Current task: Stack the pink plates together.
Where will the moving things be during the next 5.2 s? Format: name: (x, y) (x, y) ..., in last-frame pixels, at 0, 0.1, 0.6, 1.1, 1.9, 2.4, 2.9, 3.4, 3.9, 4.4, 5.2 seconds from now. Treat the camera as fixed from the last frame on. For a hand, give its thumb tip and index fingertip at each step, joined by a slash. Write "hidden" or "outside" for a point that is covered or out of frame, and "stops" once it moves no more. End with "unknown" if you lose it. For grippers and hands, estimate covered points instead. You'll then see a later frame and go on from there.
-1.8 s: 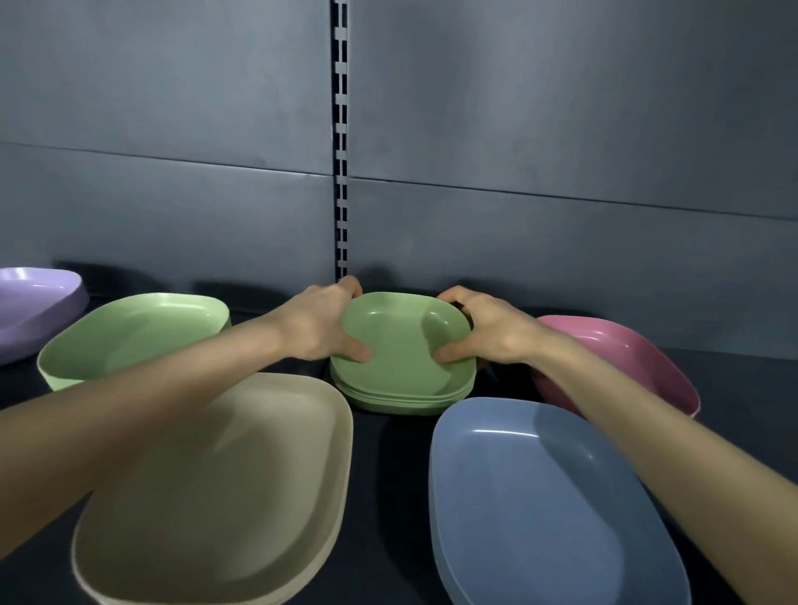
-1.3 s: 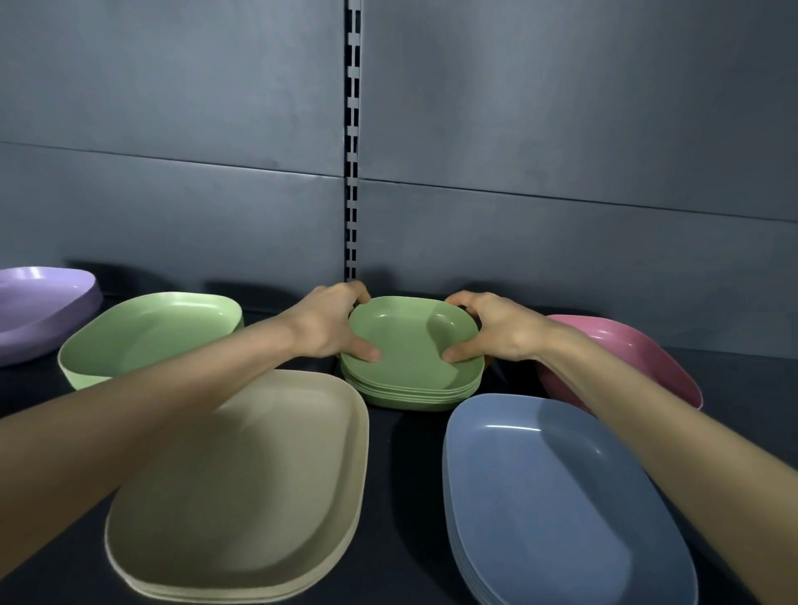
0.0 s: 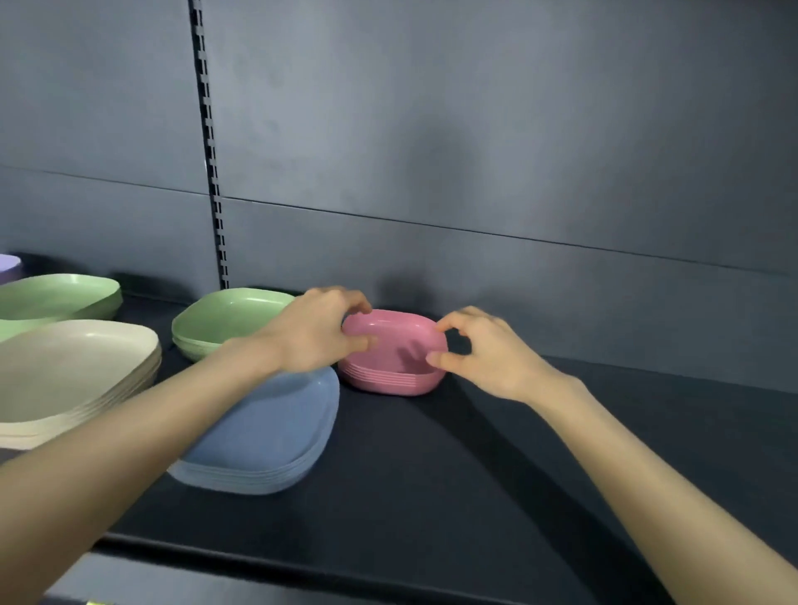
stack of pink plates: (393, 352) (393, 352) (415, 367) (472, 414) (478, 375) (211, 342) outside outside outside outside outside
left hand: (378, 338)/(370, 307) (382, 361)/(373, 329) (390, 400)/(387, 394) (451, 462)/(452, 409) (485, 450)/(424, 353) (45, 435)/(12, 324) unknown
right hand: (426, 352)/(430, 324) (423, 370)/(422, 341) (446, 404)/(443, 399) (507, 466)/(511, 433) (530, 419)/(549, 354) (238, 427)/(296, 312) outside outside outside outside outside

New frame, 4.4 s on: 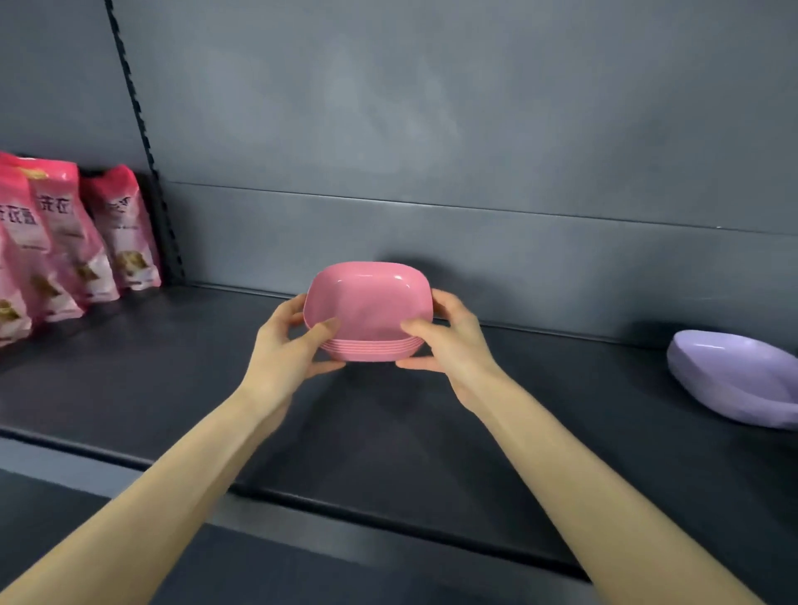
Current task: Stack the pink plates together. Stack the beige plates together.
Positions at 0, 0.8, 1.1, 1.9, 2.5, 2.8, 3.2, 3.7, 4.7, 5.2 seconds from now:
stack of pink plates: (368, 311) (318, 303) (315, 305) (312, 304) (310, 305) (311, 304) (305, 304) (317, 305) stops
left hand: (336, 318)/(324, 294) (295, 300)/(292, 291) (289, 321)/(292, 291) (281, 320)/(285, 288) (280, 320)/(283, 287) (278, 322)/(283, 288) (269, 322)/(283, 297) (295, 295)/(302, 258) outside outside
right hand: (404, 324)/(416, 287) (339, 309)/(347, 296) (327, 320)/(352, 293) (324, 326)/(346, 289) (322, 326)/(344, 290) (320, 326)/(345, 291) (314, 326)/(344, 293) (354, 301)/(376, 267) outside outside

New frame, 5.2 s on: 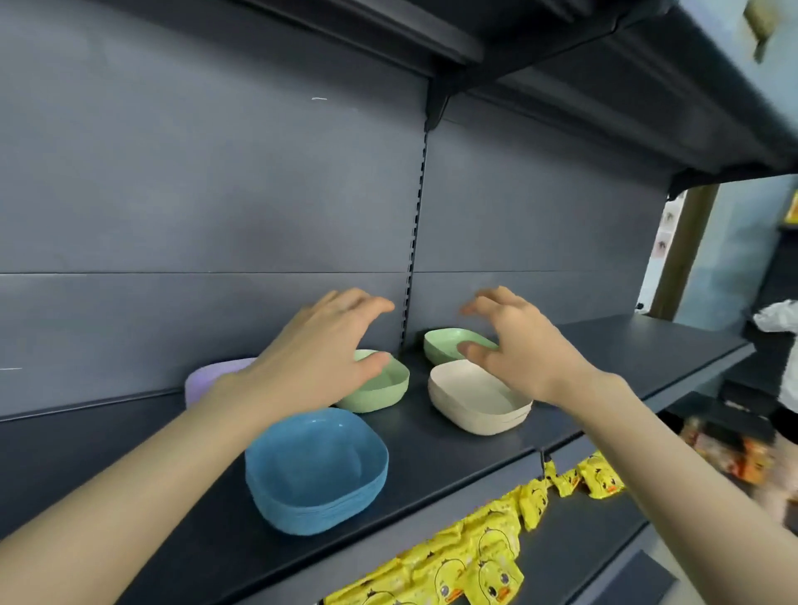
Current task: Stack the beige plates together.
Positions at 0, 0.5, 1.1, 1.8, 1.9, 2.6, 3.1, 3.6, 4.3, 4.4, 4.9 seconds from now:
stack of beige plates: (479, 397) (479, 397) (480, 394) (382, 363) (307, 390) outside outside outside outside outside outside
left hand: (397, 343)/(401, 292) (463, 374)/(438, 339) (464, 392)/(450, 395) (343, 363)/(323, 332) (259, 389)/(229, 350) outside outside outside outside outside outside
right hand: (459, 338)/(459, 303) (489, 359)/(486, 330) (485, 388)/(481, 373) (394, 334)/(389, 317) (334, 353)/(330, 334) outside outside outside outside outside outside

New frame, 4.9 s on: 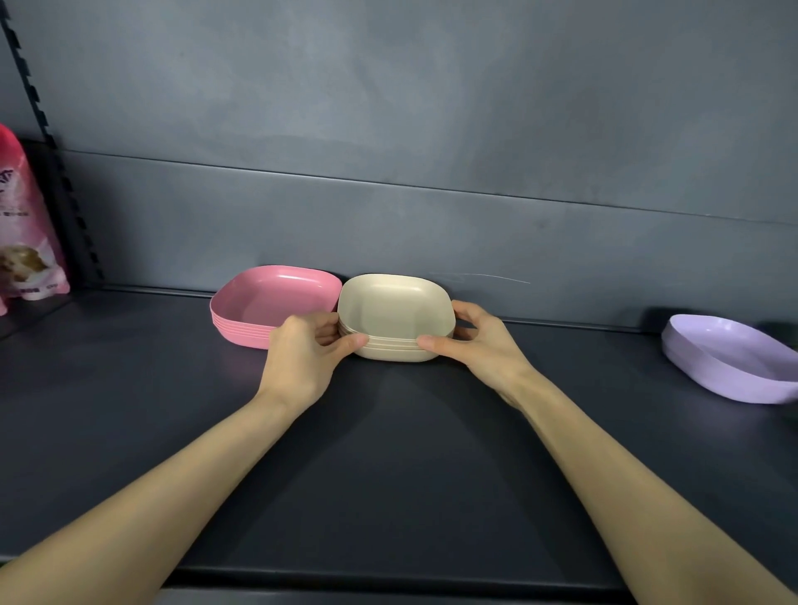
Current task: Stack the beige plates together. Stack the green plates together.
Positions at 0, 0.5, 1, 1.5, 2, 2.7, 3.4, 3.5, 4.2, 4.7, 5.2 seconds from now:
left hand: (364, 334)/(359, 323) (338, 332)/(318, 294) (316, 325)/(304, 328) (314, 330)/(301, 335) (371, 339)/(369, 335) (365, 330)/(359, 342) (364, 330)/(364, 337) (366, 330)/(374, 320) (708, 252)/(700, 170) outside outside
right hand: (419, 339)/(435, 301) (402, 346)/(426, 280) (368, 346)/(395, 361) (369, 346)/(408, 350) (409, 341)/(406, 344) (415, 337)/(418, 351) (413, 336)/(417, 346) (412, 338)/(407, 329) outside outside outside

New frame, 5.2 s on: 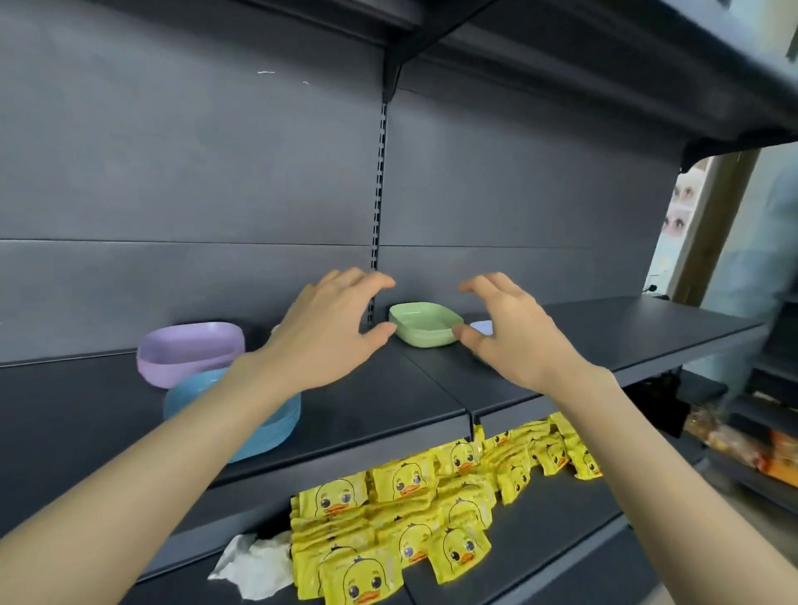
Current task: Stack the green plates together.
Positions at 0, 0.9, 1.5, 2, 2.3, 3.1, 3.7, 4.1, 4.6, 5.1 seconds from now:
stack of green plates: (425, 324) (427, 323) (421, 306) (362, 291) (190, 355) outside outside outside outside outside
left hand: (397, 316)/(395, 273) (421, 321)/(393, 317) (410, 310)/(399, 304) (336, 295)/(318, 276) (137, 369)/(111, 335) outside outside outside outside outside
right hand: (454, 319)/(457, 282) (441, 315)/(442, 301) (433, 306)/(430, 292) (378, 286)/(376, 265) (224, 339)/(225, 305) outside outside outside outside outside

